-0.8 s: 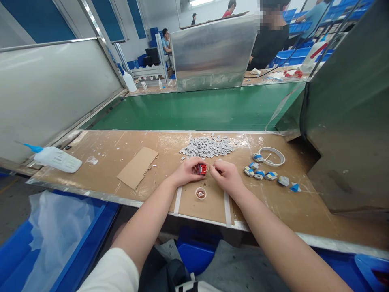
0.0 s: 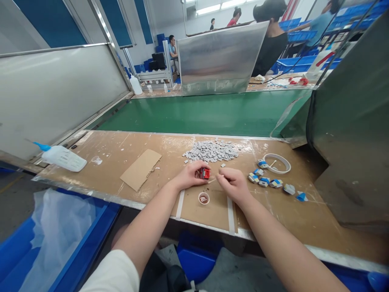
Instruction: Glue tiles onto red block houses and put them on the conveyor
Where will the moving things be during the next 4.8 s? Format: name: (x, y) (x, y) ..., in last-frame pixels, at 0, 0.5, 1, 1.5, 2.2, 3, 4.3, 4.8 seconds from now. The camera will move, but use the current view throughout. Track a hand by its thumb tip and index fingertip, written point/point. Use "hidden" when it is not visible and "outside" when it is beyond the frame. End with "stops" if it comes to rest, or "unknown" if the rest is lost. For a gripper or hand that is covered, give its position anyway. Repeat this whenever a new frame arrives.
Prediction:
thin wooden glue stick: (213, 179) (213, 170) (213, 170) (212, 174) (212, 176) (213, 181) (213, 171) (211, 174)

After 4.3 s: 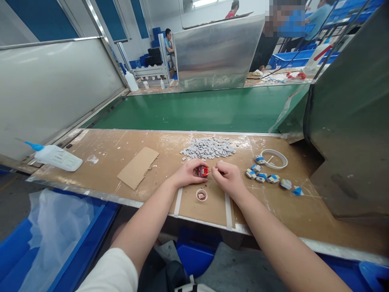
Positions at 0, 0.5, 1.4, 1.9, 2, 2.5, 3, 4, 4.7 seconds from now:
red block house: (202, 171) (203, 171) (199, 166) (199, 166) (198, 165) (191, 162) (193, 162) (197, 166) (196, 169)
thin wooden glue stick: (211, 168) (209, 171) (204, 191) stops
gray, blue and yellow roof piece: (250, 174) (250, 174) (250, 174) (247, 172) (247, 173) (216, 155) (216, 156) (204, 165) (201, 165)
gray, blue and yellow roof piece: (256, 168) (256, 168) (256, 168) (248, 165) (245, 164) (219, 162) (226, 163) (237, 163) (237, 163)
left hand: (208, 180)/(208, 170) (207, 181)/(208, 169) (206, 175)/(205, 163) (206, 174)/(205, 162) (205, 173)/(204, 161) (199, 169)/(196, 158) (201, 169)/(199, 156) (207, 176)/(203, 159) (207, 175)/(207, 158)
right hand: (213, 169)/(224, 177) (211, 167)/(223, 177) (199, 193)/(216, 194) (250, 175)/(248, 172) (249, 177)/(247, 173) (219, 150)/(222, 146) (218, 152)/(213, 153) (206, 163)/(202, 160) (204, 162)/(204, 149)

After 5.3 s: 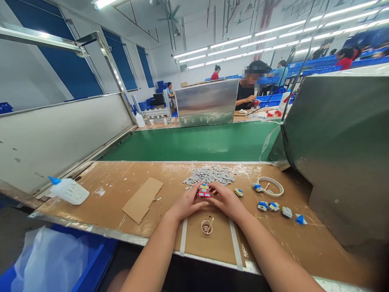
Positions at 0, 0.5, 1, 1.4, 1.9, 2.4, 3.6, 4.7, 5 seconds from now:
left hand: (208, 204)/(204, 184) (209, 200)/(204, 193) (206, 199)/(203, 196) (206, 199)/(203, 196) (209, 207)/(209, 189) (210, 201)/(208, 187) (216, 206)/(213, 192) (208, 198)/(210, 188) (208, 197)/(211, 191)
right hand: (207, 197)/(205, 189) (204, 200)/(211, 199) (203, 201)/(211, 202) (203, 202)/(211, 201) (205, 203)/(208, 197) (203, 206)/(203, 179) (203, 208)/(200, 182) (208, 195)/(209, 195) (208, 196)/(209, 196)

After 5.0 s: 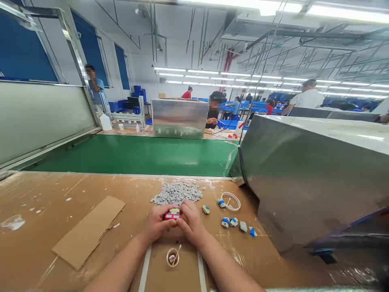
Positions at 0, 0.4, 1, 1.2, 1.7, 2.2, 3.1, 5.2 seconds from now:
red block house: (172, 216) (172, 216) (170, 213) (176, 212) (186, 209) (188, 163) (194, 155) (194, 155)
gray, blue and yellow roof piece: (174, 210) (174, 211) (172, 206) (177, 204) (188, 203) (189, 159) (194, 152) (194, 152)
left hand: (176, 221)/(180, 212) (176, 221)/(180, 212) (175, 217)/(177, 202) (176, 218)/(177, 199) (180, 217)/(179, 198) (172, 202)/(171, 200) (175, 206)/(174, 211) (173, 204)/(168, 211)
right hand: (177, 220)/(178, 218) (177, 222)/(177, 218) (177, 215)/(177, 210) (177, 212)/(174, 207) (174, 212)/(171, 211) (175, 164)/(179, 163) (198, 173)/(199, 172) unknown

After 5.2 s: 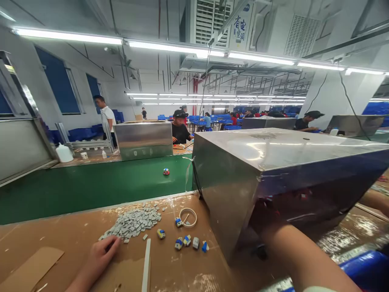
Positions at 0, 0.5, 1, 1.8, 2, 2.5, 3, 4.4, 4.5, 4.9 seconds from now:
thin wooden glue stick: outside outside outside outside outside outside outside (115, 262) (116, 261) (115, 268)
red block house: hidden hidden hidden (115, 250) (109, 241) (105, 252) (101, 253) (108, 266) stops
left hand: (121, 239)/(118, 249) (119, 241)/(112, 255) (116, 242)/(114, 254) (123, 256)/(125, 241) (114, 248)/(115, 233) (103, 237)/(115, 243) (103, 244)/(111, 235) (116, 247)/(120, 257) stops

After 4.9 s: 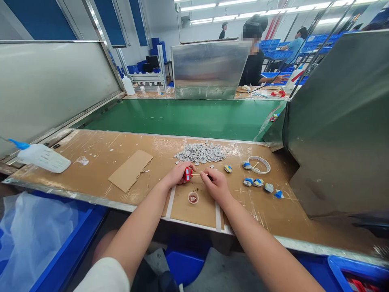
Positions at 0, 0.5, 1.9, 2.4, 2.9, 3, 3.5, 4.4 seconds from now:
thin wooden glue stick: (197, 176) (195, 195) hidden hidden hidden hidden (195, 195) (195, 195)
red block house: (188, 174) (182, 167) hidden hidden (180, 165) (179, 167) (182, 165) (187, 168)
left hand: (192, 163)/(194, 171) (185, 156)/(187, 165) unknown
right hand: (202, 173)/(208, 182) (193, 193)/(205, 198) unknown

